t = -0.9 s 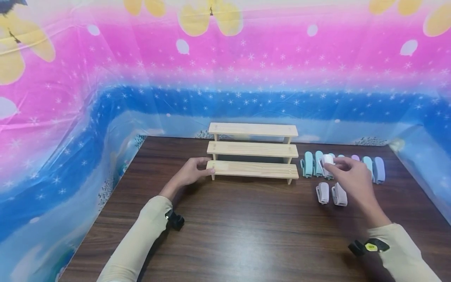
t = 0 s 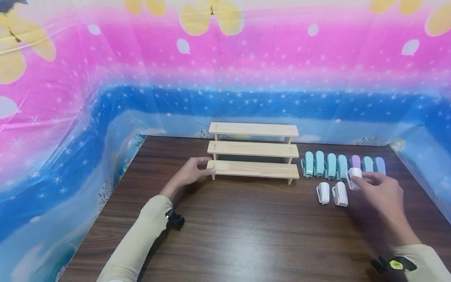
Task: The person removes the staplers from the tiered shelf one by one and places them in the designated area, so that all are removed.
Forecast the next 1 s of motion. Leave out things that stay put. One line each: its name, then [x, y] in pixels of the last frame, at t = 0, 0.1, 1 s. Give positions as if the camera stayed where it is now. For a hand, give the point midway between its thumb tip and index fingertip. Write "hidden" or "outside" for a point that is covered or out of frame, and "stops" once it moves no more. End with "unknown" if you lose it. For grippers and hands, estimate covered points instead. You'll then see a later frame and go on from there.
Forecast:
white mini stapler: [354, 179] [356, 181] [356, 194]
right hand: [347, 173] [349, 175] [348, 188]

